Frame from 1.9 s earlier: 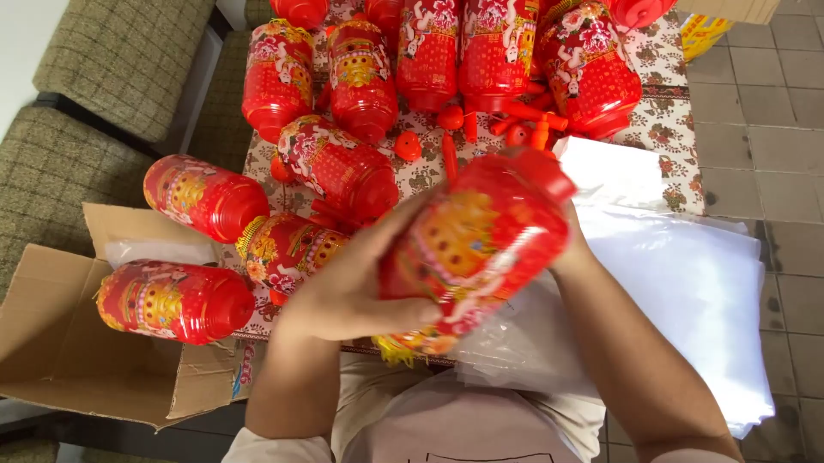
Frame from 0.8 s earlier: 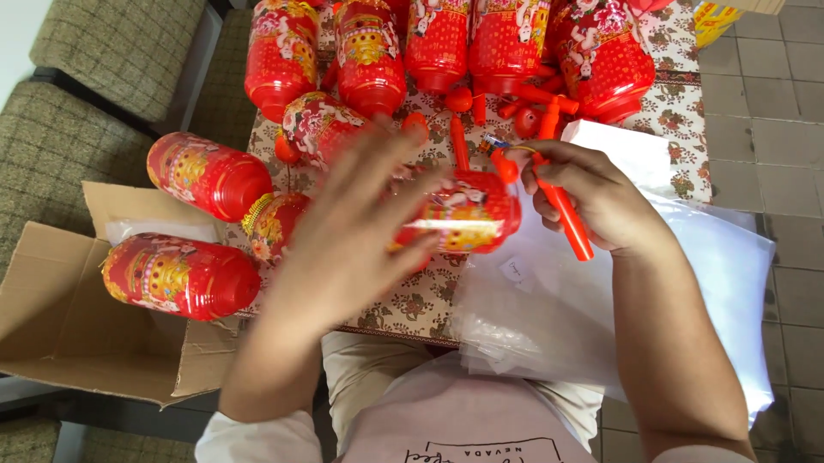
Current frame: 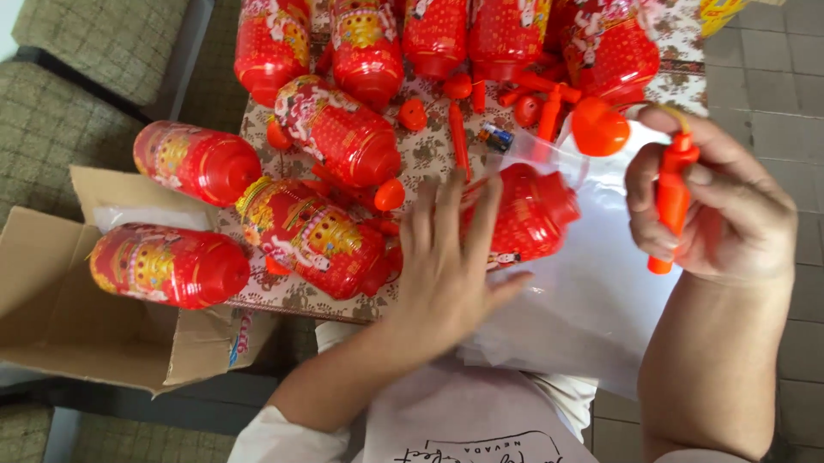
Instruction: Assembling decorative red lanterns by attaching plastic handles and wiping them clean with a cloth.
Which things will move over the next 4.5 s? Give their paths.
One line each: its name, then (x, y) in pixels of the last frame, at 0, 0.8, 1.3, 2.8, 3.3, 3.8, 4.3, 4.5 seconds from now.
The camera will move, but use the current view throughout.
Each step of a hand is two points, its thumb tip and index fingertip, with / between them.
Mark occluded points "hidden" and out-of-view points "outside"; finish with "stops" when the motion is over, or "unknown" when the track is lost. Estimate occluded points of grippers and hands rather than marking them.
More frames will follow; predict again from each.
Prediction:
red decorated lantern: (496, 225) (365, 194) (417, 224) (404, 193) stops
red plastic handle tube: (671, 206) (562, 203) (564, 206) (514, 197) (518, 188) stops
small red handle cap on wire: (682, 141) (525, 171) (530, 176) (474, 170) (483, 172) stops
red decorated lantern: (315, 239) (304, 271) (293, 252) (268, 262) stops
red decorated lantern: (337, 131) (310, 115) (331, 122) (328, 130) stops
red decorated lantern: (197, 162) (180, 179) (180, 197) hidden hidden hidden hidden hidden
red decorated lantern: (169, 265) (149, 265) (150, 274) (159, 248) stops
left hand: (536, 276)/(491, 184) (363, 256)/(384, 134) (428, 222)/(430, 151) (497, 155)/(519, 129) (473, 170)/(495, 162) (471, 171)/(487, 166) stops
right hand: (695, 179)/(651, 117) (550, 200)/(521, 174) (554, 199)/(521, 173) (515, 189)/(493, 176) (510, 174)/(520, 213) (506, 199)/(511, 174) (511, 185)/(511, 194) (517, 176)/(518, 206)

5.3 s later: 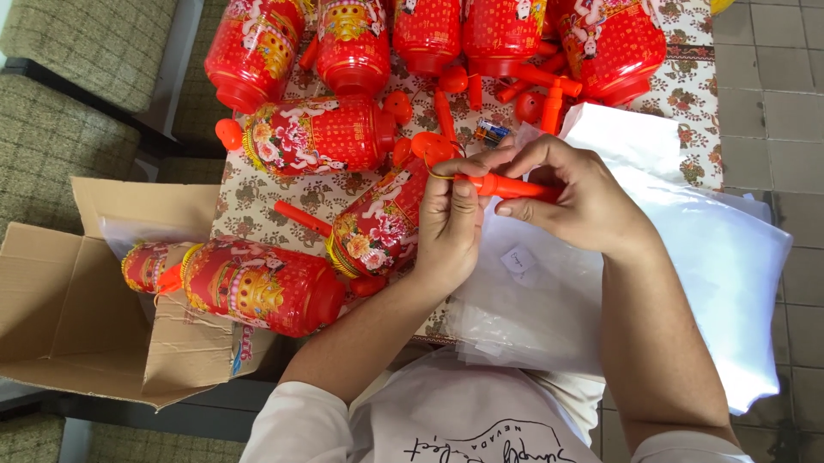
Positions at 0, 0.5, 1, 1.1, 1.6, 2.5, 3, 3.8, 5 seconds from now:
red plastic handle tube: (523, 189) (546, 157) (563, 135) (541, 147) (457, 140) (458, 164) (462, 150) (477, 163) (542, 159)
small red handle cap on wire: (476, 184) (477, 171) (513, 171) (512, 174) (508, 189) stops
blue and silver battery: (493, 129) (493, 129) (493, 129) (493, 129) (493, 129) (488, 97) (516, 120) hidden hidden
black and copper battery: (488, 136) (488, 136) (488, 136) (488, 136) (488, 136) (523, 148) (548, 157) (537, 131) (566, 117)
left hand: (464, 183)/(481, 175) (461, 180)/(486, 147) (508, 197)/(505, 215) (511, 181)/(503, 146) (463, 155)/(459, 120) (468, 160)/(468, 143) (469, 161)/(473, 132) (486, 174)/(488, 143) (497, 175)/(481, 145)
right hand: (495, 208)/(503, 175) (530, 179)/(534, 145) (566, 133)/(563, 121) (543, 148)/(547, 130) (503, 119)/(495, 101) (489, 107)/(495, 92) (527, 134)/(526, 109) (496, 123)/(520, 117) (554, 140)/(533, 142)

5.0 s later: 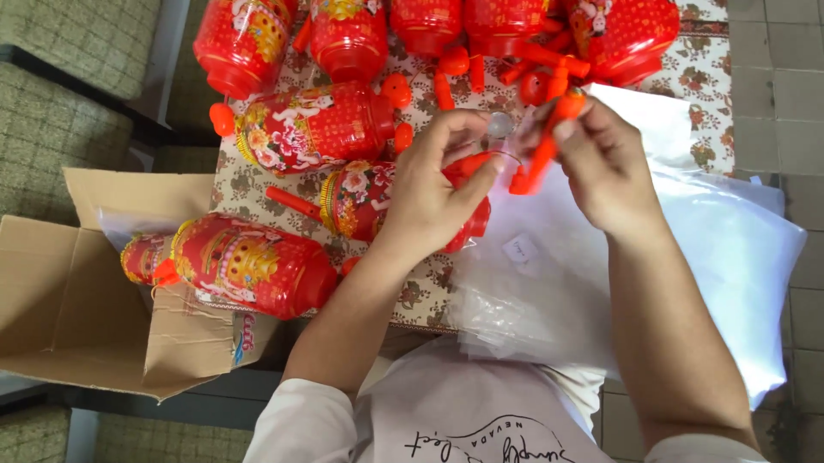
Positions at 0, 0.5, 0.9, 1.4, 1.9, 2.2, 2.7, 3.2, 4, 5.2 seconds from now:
red plastic handle tube: (547, 144) (548, 141) (566, 140) (544, 160) (553, 150) (552, 155) (556, 148) (554, 151) (549, 156) (540, 168)
small red handle cap on wire: (519, 183) (521, 174) (522, 167) (501, 138) (494, 145) (493, 147) (492, 146) (492, 146) (494, 150) (490, 157)
black and copper battery: (573, 99) (541, 121) (569, 103) hidden hidden hidden hidden hidden hidden hidden
left hand: (499, 162)/(483, 130) (498, 166)/(526, 122) (519, 171)/(530, 132) (486, 137)/(493, 133) (495, 150)/(498, 132) (494, 154)/(503, 133) (490, 156)/(495, 134) (491, 157)/(494, 136) (493, 157)/(503, 138) (488, 157)/(492, 152)
right hand: (560, 124)/(537, 126) (511, 171)/(534, 148) (528, 161)/(542, 130) (526, 173)/(516, 143) (512, 166)/(527, 139) (528, 156)/(527, 146) (551, 151)/(546, 139) (540, 157)/(543, 148) (543, 142)/(544, 160) (540, 160)/(525, 182)

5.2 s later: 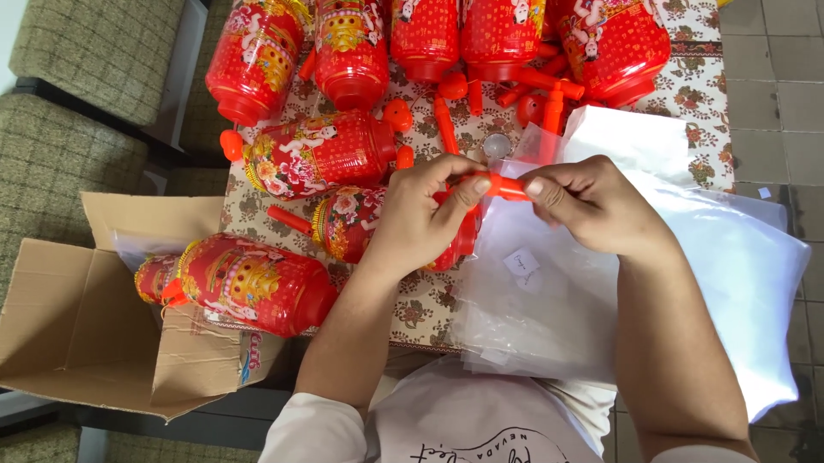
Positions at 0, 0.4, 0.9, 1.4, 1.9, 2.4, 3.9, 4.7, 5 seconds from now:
red decorated lantern: (384, 226) (384, 226) (384, 226) (392, 225) (475, 207) (471, 191) (384, 230) stops
red plastic handle tube: (534, 192) (541, 187) (542, 188) (571, 158) (581, 138) (560, 143) (533, 184) stops
small red handle cap on wire: (484, 183) (488, 179) (490, 180) (537, 145) (572, 97) (552, 102) (488, 180) (478, 181) (472, 184)
left hand: (482, 183)/(487, 177) (483, 177)/(495, 160) (482, 181)/(497, 164) (465, 264)/(438, 183) (488, 251)/(461, 128) (472, 202)/(455, 108) (493, 192)/(501, 163) (479, 194)/(478, 182) (478, 196)/(476, 183)
right hand: (535, 183)/(521, 205) (536, 189)/(520, 180) (535, 186)/(519, 180) (585, 155)/(588, 189) (604, 139)/(572, 148) (575, 142)/(558, 150) (545, 176)/(522, 164) (542, 162)/(539, 176) (536, 167)/(531, 174)

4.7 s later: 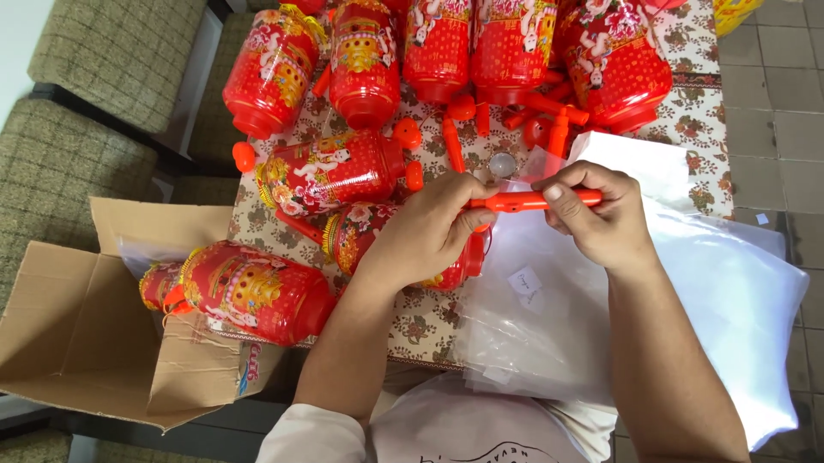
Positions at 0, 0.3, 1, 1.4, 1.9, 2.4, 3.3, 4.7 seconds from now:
red plastic handle tube: (547, 199) (543, 203) (525, 212) (528, 208) stops
small red handle cap on wire: (487, 202) (480, 204) (471, 214) (478, 210) stops
left hand: (488, 214)/(487, 203) (486, 216)/(484, 203) (483, 227)/(475, 215) stops
right hand: (549, 185)/(545, 198) (543, 190)/(538, 197) (521, 201)/(522, 218) (512, 200)/(510, 213) (524, 208)/(516, 204) (523, 203)/(515, 206) (520, 211)/(515, 201) (533, 204)/(521, 211)

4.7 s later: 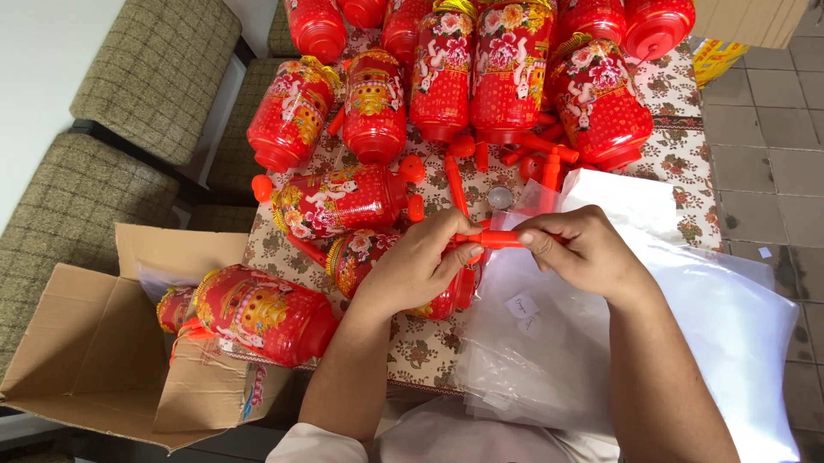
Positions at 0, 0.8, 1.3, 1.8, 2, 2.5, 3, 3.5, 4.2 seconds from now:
red plastic handle tube: (525, 239) (532, 240) (535, 234) (509, 214) (513, 211) (551, 199) (530, 224) (529, 185) (524, 202)
small red handle cap on wire: (475, 238) (477, 238) (480, 232) (519, 255) (535, 264) stops
blue and silver battery: hidden hidden hidden hidden hidden (486, 231) (500, 202) (510, 179) hidden
left hand: (476, 251)/(469, 244) (475, 251)/(472, 243) (481, 245)/(478, 196) (472, 230)/(491, 219) (478, 239)/(491, 220) (478, 240)/(491, 232) (492, 236)/(492, 232) (463, 219)/(483, 184) (487, 211)/(490, 186)
right hand: (525, 234)/(515, 241) (513, 247)/(508, 226) (520, 237)/(516, 223) (502, 233)/(522, 171) (520, 217)/(537, 158) (568, 200)/(608, 143) (500, 240)/(495, 217) (505, 192)/(508, 174) (508, 211)/(499, 183)

